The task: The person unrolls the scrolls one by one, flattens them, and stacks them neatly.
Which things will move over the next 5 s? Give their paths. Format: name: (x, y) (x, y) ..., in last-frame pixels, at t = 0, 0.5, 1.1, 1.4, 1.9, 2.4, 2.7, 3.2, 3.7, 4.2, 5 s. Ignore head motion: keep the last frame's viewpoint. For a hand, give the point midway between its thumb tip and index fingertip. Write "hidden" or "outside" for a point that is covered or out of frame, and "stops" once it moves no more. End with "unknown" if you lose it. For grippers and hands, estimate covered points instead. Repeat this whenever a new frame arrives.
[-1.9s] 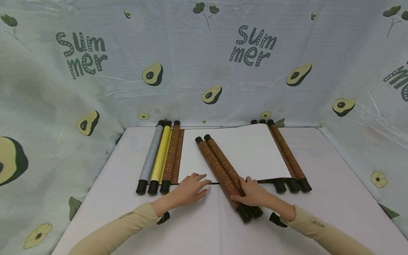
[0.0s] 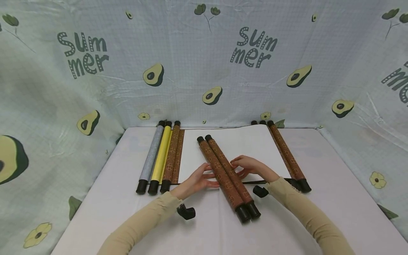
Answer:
reddish-brown patterned scroll: (224, 174) (221, 174) (221, 174) (221, 174) (219, 174) (217, 173) (216, 172) (217, 168) stops
left hand: (208, 167) (203, 164) (207, 160) (207, 161) (209, 160) (211, 163) (210, 161) (207, 160) (203, 152) (208, 159) (206, 163)
right hand: (229, 163) (226, 165) (224, 168) (223, 166) (221, 163) (218, 164) (220, 163) (224, 158) (224, 154) (222, 158) (228, 161)

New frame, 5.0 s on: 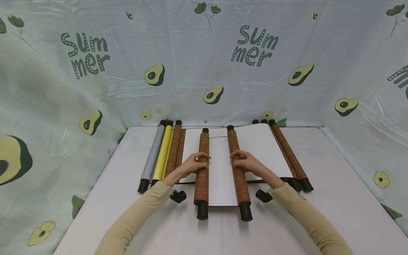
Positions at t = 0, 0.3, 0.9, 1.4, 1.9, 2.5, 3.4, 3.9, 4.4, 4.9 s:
left hand: (207, 162) (208, 161) (205, 159) (203, 160) (203, 162) (200, 161) (199, 162) (196, 162) stops
right hand: (229, 160) (230, 160) (234, 158) (237, 158) (240, 161) (243, 159) (246, 160) (249, 158) (252, 159) (257, 157)

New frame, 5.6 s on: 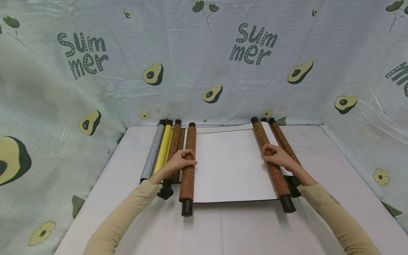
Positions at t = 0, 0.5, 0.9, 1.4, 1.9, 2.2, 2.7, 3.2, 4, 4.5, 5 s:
left hand: (193, 161) (192, 162) (190, 161) (189, 161) (188, 158) (187, 158) (186, 159) (184, 161) (181, 160) stops
right hand: (260, 156) (261, 158) (263, 157) (266, 158) (268, 156) (268, 156) (271, 155) (274, 158) (280, 158) (283, 160) (285, 158)

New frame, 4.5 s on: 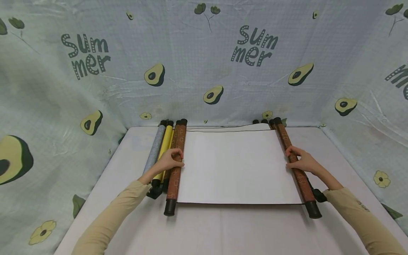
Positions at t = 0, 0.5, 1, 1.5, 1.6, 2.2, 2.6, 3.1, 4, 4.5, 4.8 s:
left hand: (181, 161) (180, 160) (179, 159) (179, 160) (178, 160) (176, 158) (176, 158) (173, 159) (172, 158) (172, 157) (173, 154)
right hand: (283, 161) (286, 159) (287, 159) (287, 161) (288, 161) (292, 159) (293, 160) (295, 163) (298, 160) (299, 158) (300, 156)

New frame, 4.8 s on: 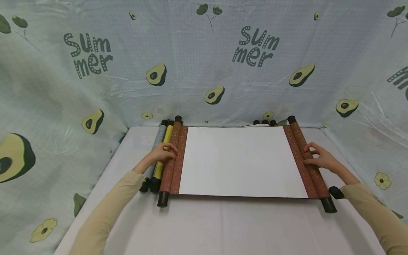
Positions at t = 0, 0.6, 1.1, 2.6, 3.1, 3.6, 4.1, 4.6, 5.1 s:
reddish-brown patterned scroll: (240, 159) (241, 156) (241, 153) stops
left hand: (174, 154) (175, 146) (178, 143) (179, 144) (185, 151) (181, 164) (181, 186) (179, 186) (179, 183)
right hand: (301, 156) (300, 152) (300, 148) (296, 146) (294, 148) (298, 157) (306, 179) stops

